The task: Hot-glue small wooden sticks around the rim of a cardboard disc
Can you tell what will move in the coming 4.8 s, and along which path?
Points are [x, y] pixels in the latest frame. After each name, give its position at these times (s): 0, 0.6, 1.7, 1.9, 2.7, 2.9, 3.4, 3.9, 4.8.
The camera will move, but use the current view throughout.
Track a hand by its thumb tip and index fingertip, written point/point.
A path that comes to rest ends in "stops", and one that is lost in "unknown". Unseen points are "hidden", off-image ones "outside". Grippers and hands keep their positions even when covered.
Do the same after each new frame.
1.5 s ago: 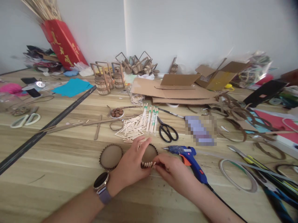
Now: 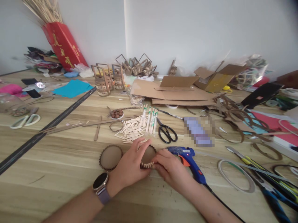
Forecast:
blue hot glue gun: [188, 157] [185, 154] [188, 153] [188, 151] [182, 166] [183, 171] [178, 175] stops
left hand: [145, 166]/[152, 141] [146, 170]/[148, 140] [142, 169]/[151, 141] [142, 166]/[150, 140] [142, 163]/[148, 137] stops
right hand: [155, 162]/[152, 168] [176, 154]/[178, 162] [189, 160]/[192, 164] [189, 159]/[191, 161] [173, 174]/[171, 176] [174, 176]/[171, 168] [170, 178]/[171, 176] [169, 178]/[171, 178] [170, 177]/[170, 175]

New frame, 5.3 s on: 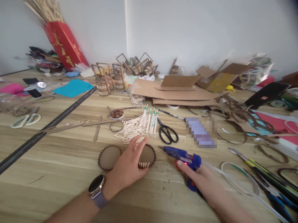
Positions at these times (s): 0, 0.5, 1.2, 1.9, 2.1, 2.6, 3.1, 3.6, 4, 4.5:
blue hot glue gun: [186, 159] [189, 154] [186, 172] [178, 179] [177, 179] [176, 179] [176, 179] [187, 159] [187, 159] [184, 157]
right hand: [176, 160]/[173, 162] [190, 155]/[187, 160] [176, 175]/[174, 174] [171, 180]/[175, 187] [170, 180]/[174, 188] [171, 181]/[174, 187] [170, 180]/[173, 187] [178, 160]/[178, 168] [190, 151]/[196, 160] [136, 131]/[137, 129]

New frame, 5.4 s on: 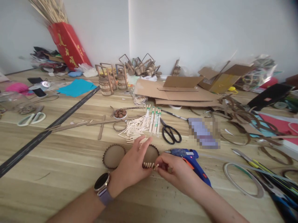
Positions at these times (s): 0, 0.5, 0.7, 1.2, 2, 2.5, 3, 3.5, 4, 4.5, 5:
cardboard disc with sticks on its rim: [150, 156] [149, 156] [150, 156] [150, 157] [151, 157] [151, 158] [150, 158] [150, 158] [150, 158] [151, 157] [154, 164]
bunch of wrapped chopsticks: [153, 120] [153, 120] [153, 120] [153, 120] [152, 118] [153, 117] [155, 119] [154, 118] [155, 120] [162, 120] [164, 116]
left hand: [148, 165]/[152, 138] [148, 165]/[152, 139] [147, 165]/[152, 139] [149, 167]/[152, 139] [149, 169]/[152, 141] [148, 168]/[153, 141] [147, 168]/[153, 141] [148, 169]/[154, 141] [149, 169]/[153, 141] [149, 169]/[153, 141] [154, 179]/[158, 146]
right hand: [159, 167]/[156, 170] [158, 165]/[155, 170] [157, 164]/[156, 170] [156, 165]/[156, 170] [147, 122]/[146, 124] [159, 129]/[148, 129] [156, 123]/[156, 122] [155, 130]/[156, 132] [153, 123]/[152, 124] [158, 120]/[157, 123] [130, 144]/[127, 130]

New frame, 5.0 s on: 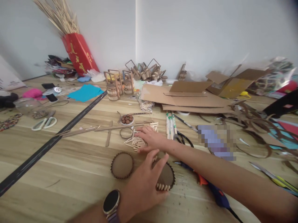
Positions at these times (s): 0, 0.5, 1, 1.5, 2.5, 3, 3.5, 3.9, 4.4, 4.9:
blue hot glue gun: [204, 178] [204, 178] [204, 178] [204, 178] [204, 178] [204, 178] [209, 168] [215, 165] [204, 183] [202, 184]
cardboard disc with sticks on its rim: [163, 176] [162, 173] [159, 170] [163, 175] [154, 164] [156, 162] [157, 158] [160, 158] stops
pile of small wooden sticks: [143, 138] [160, 138] [164, 137] [165, 138] [165, 134] [168, 134] stops
black scissors: [183, 139] [183, 139] [187, 141] [190, 136] stops
left hand: [164, 193]/[168, 157] [160, 187]/[165, 155] [157, 183]/[162, 152] [160, 189]/[167, 160] [154, 175]/[158, 149] [155, 174]/[158, 148] [155, 167]/[157, 141] [158, 167]/[159, 138] [159, 168]/[157, 138] [159, 168]/[156, 138]
right hand: [138, 152]/[134, 136] [158, 145]/[157, 142] [179, 153]/[170, 134] [144, 149]/[138, 146] [169, 153]/[169, 149] [193, 150]/[203, 157] [209, 179]/[212, 177] [204, 172]/[204, 174] [194, 188]/[188, 183] [191, 186]/[193, 191]

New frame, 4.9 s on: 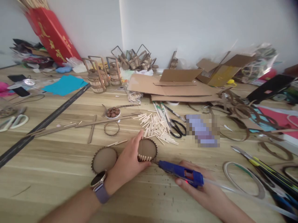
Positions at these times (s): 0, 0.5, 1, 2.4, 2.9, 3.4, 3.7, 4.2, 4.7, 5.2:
blue hot glue gun: [185, 173] [183, 174] [182, 174] [181, 174] [181, 173] [181, 172] [182, 167] [195, 167] [195, 171] [198, 171]
left hand: [146, 160]/[143, 131] [146, 161]/[143, 131] [146, 160]/[144, 131] [147, 161]/[144, 131] [147, 161]/[144, 131] [146, 161]/[144, 132] [148, 162]/[144, 132] [148, 164]/[144, 132] [152, 162]/[137, 128] [153, 162]/[138, 129]
right hand: [175, 176]/[178, 180] [173, 177]/[179, 183] [172, 176]/[177, 182] [172, 175]/[178, 181] [172, 175]/[177, 180] [171, 174]/[175, 178] [172, 169]/[175, 173] [194, 163]/[200, 181] [193, 183]/[192, 185] [192, 180]/[193, 189]

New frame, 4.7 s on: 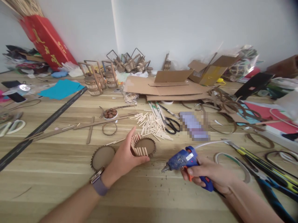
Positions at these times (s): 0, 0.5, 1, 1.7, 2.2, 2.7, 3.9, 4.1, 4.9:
blue hot glue gun: [188, 161] [190, 161] [181, 166] [179, 165] [178, 165] [179, 165] [183, 159] [183, 164] [181, 169]
left hand: [149, 156]/[134, 127] [150, 157]/[135, 128] [148, 159]/[139, 129] [147, 160]/[140, 130] [147, 160]/[139, 130] [147, 160]/[139, 130] [146, 159]/[140, 130] stops
right hand: [185, 171]/[185, 174] [184, 169]/[187, 178] [171, 169]/[171, 170] [170, 169]/[169, 168] [169, 168]/[167, 165] [169, 169]/[168, 167] [182, 161]/[192, 171] [181, 150]/[189, 157] [158, 146]/[156, 149]

